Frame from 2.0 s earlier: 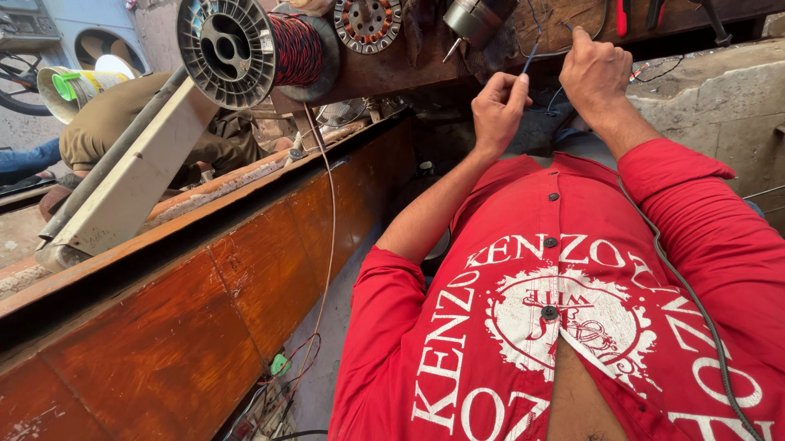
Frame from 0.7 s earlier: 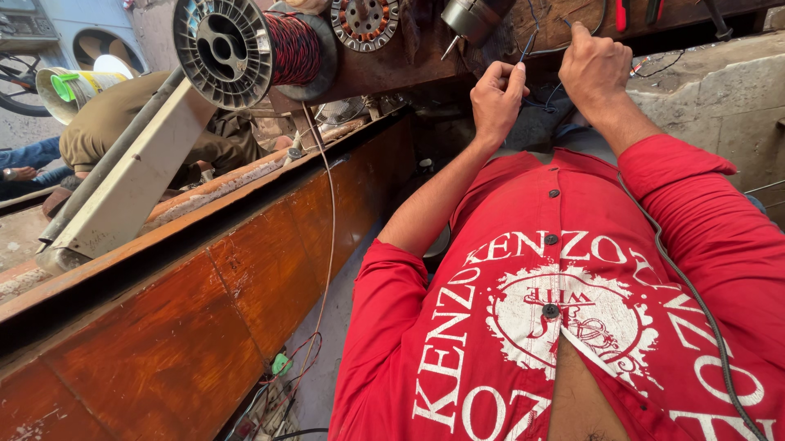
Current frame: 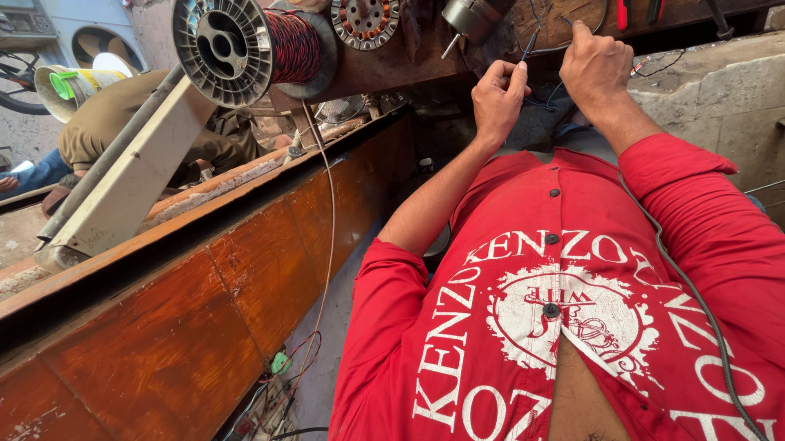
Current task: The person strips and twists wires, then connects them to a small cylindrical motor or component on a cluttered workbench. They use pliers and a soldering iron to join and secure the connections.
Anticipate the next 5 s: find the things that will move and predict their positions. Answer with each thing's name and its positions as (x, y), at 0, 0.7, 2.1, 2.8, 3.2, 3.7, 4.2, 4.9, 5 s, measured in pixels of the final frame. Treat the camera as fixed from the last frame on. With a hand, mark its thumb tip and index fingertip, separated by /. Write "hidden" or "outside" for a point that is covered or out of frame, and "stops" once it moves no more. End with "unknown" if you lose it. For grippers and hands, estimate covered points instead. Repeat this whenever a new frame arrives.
blue test lead wires: (527, 51) (521, 78) (542, 218) (457, 156) (426, 158) (465, 127) (524, 56) stops
white plug with black cord: hidden hidden (137, 385) (203, 366) (302, 314) hidden hidden hidden hidden
left hand: (524, 64)/(523, 77) (514, 107)/(521, 100) (271, 312)/(267, 311) (227, 350)/(214, 353) (442, 245)/(399, 203) (448, 118)/(458, 126) (519, 51)/(527, 20) (513, 58)/(527, 42) (510, 57)/(525, 42)
right hand: (579, 41)/(581, 27) (573, 77)/(565, 76) (550, 200)/(546, 196) (494, 191)/(482, 181) (459, 194)/(449, 186) (510, 107)/(513, 85) (558, 82)/(554, 79) (561, 64)/(552, 70) (572, 56)/(563, 63)

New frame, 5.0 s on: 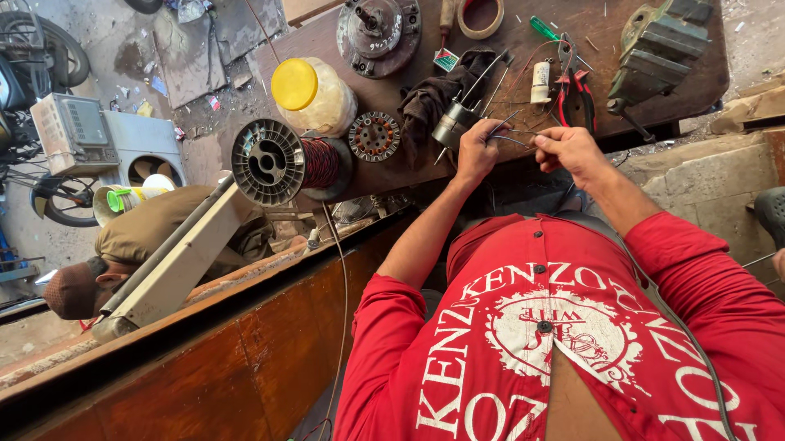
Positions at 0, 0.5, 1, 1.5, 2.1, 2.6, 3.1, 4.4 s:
blue test lead wires: (503, 136) (513, 132) (513, 127) (515, 120) (469, 165) (479, 169) (526, 166) (577, 155)
thin black motor wire: (549, 120) (549, 133) (552, 132) (571, 134) (554, 153) (542, 156) (555, 145) (544, 160)
left hand: (494, 137)/(505, 127) (516, 128)/(521, 99) (521, 131)/(522, 101) (513, 123)/(502, 101) (455, 163)/(469, 166) (474, 172)/(485, 171) (516, 168)/(525, 156) (512, 148)/(511, 137)
right hand: (539, 137)/(534, 143) (553, 142)/(546, 148) (557, 143)/(550, 148) (586, 128)/(578, 131) (527, 178)/(529, 173) (514, 189)/(512, 181) (529, 173)/(527, 170) (567, 165)/(563, 157)

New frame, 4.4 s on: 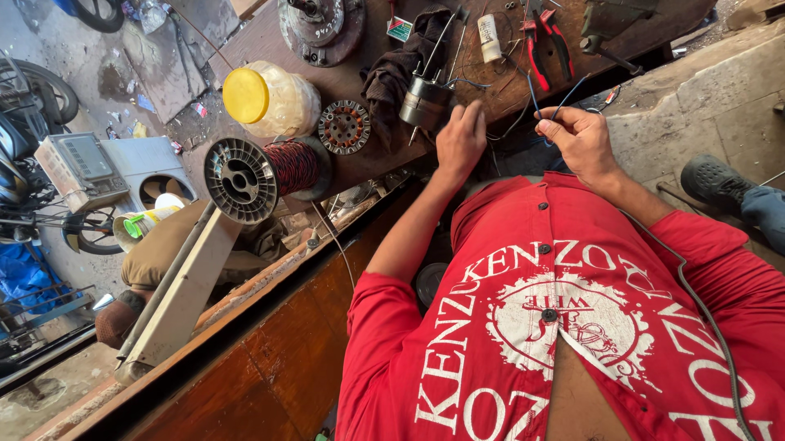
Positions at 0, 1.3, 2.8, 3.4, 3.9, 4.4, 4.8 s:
blue test lead wires: (552, 110) (567, 139) (570, 132) (592, 125) (600, 119) (606, 120) (595, 119)
thin black motor wire: (515, 124) (564, 109) (561, 108) (556, 110) (563, 105) stops
left hand: (483, 114)/(481, 102) (552, 144)/(553, 141) (572, 148)/(581, 145) (588, 142)/(589, 136) (587, 141)/(588, 131) (574, 141)/(574, 130) (583, 142)/(584, 134)
right hand: (543, 124)/(538, 116) (562, 169)/(558, 147) (584, 156)/(571, 146) (595, 155)/(584, 141) (600, 156)/(592, 144) (598, 158)/(589, 146) (595, 154)/(587, 141)

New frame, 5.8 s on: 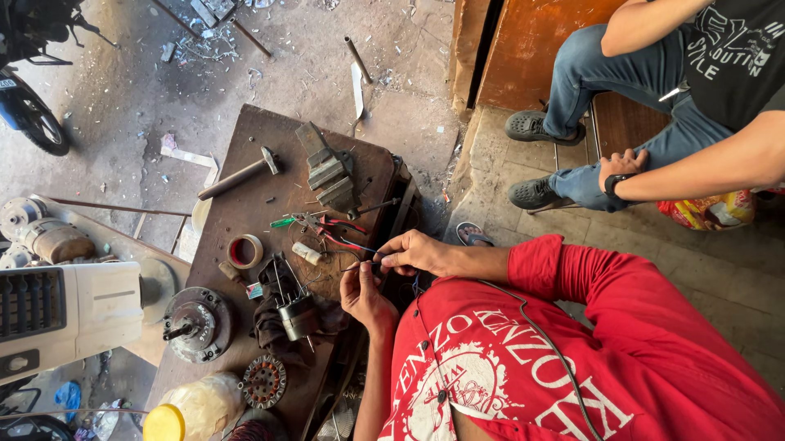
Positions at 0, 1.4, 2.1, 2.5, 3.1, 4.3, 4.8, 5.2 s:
blue test lead wires: (364, 249) (367, 285) (366, 283) (365, 282) (364, 279) (362, 254) (348, 292) (406, 308)
left hand: (363, 267)/(359, 263) (394, 337)/(391, 344) (394, 319)/(395, 323) (385, 330)/(389, 335) (385, 321)/(388, 325) (385, 310)/(390, 316) (389, 320)/(394, 323) (434, 358)/(435, 358)
right hand: (386, 263)/(378, 261) (389, 290)/(379, 288) (393, 287)/(383, 286) (392, 286)/(382, 285) (390, 286)/(380, 284) (386, 253)/(376, 254) (373, 283)/(366, 286) (430, 295)/(425, 295)

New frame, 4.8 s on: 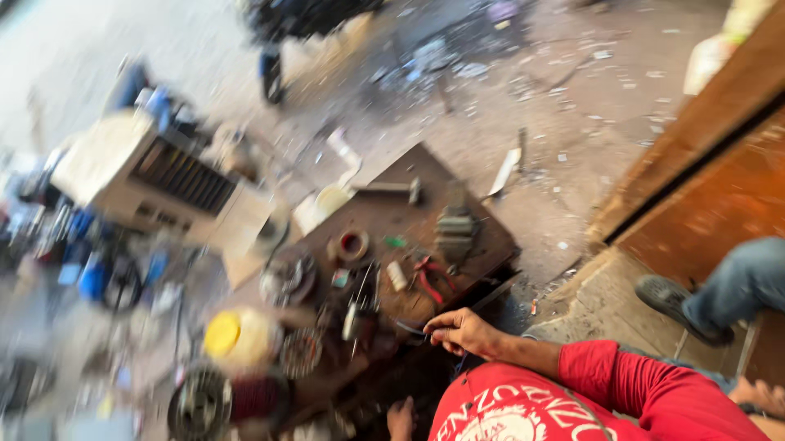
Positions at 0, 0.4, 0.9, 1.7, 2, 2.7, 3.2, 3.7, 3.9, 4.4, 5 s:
blue test lead wires: (411, 330) (443, 382) (477, 431) outside outside (443, 343) (472, 321) (466, 321) stops
left hand: (415, 384)/(416, 391) outside outside outside outside (448, 362)/(454, 357) (443, 318)/(448, 322) (446, 316)/(448, 323) (450, 316)/(454, 322) (449, 315)/(453, 323) (453, 319)/(453, 329)
right hand: (435, 338)/(427, 337) (473, 386)/(467, 384) outside outside outside (465, 360)/(462, 357) (494, 307)/(491, 299) (483, 314)/(479, 304) (480, 315)/(475, 304) stops

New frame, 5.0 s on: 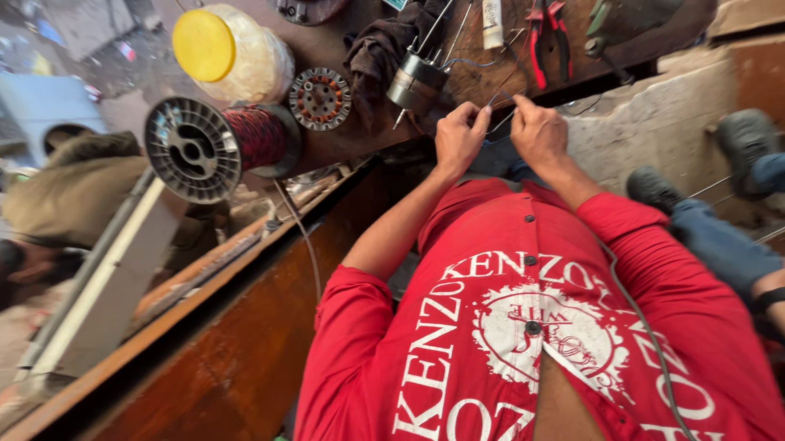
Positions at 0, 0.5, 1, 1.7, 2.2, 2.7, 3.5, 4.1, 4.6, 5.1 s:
blue test lead wires: (499, 113) (501, 121) (503, 117) (516, 119) (515, 116) (558, 133) (511, 115) (507, 119) hidden hidden
left hand: (488, 107)/(482, 120) (488, 108)/(481, 116) (485, 106)/(477, 113) (493, 103)/(485, 108) (495, 98)/(488, 102) (540, 114)/(539, 99) (480, 98)/(473, 100) (476, 96)/(471, 99) (488, 92)/(484, 76) (524, 100)/(520, 88)
right hand: (518, 108)/(517, 95) (517, 111)/(515, 99) (518, 109)/(517, 97) (535, 111)/(535, 99) (539, 109)/(540, 96) (530, 115)/(530, 101) (519, 92)/(525, 87) (516, 90)/(520, 86) (539, 88)/(534, 73) unknown

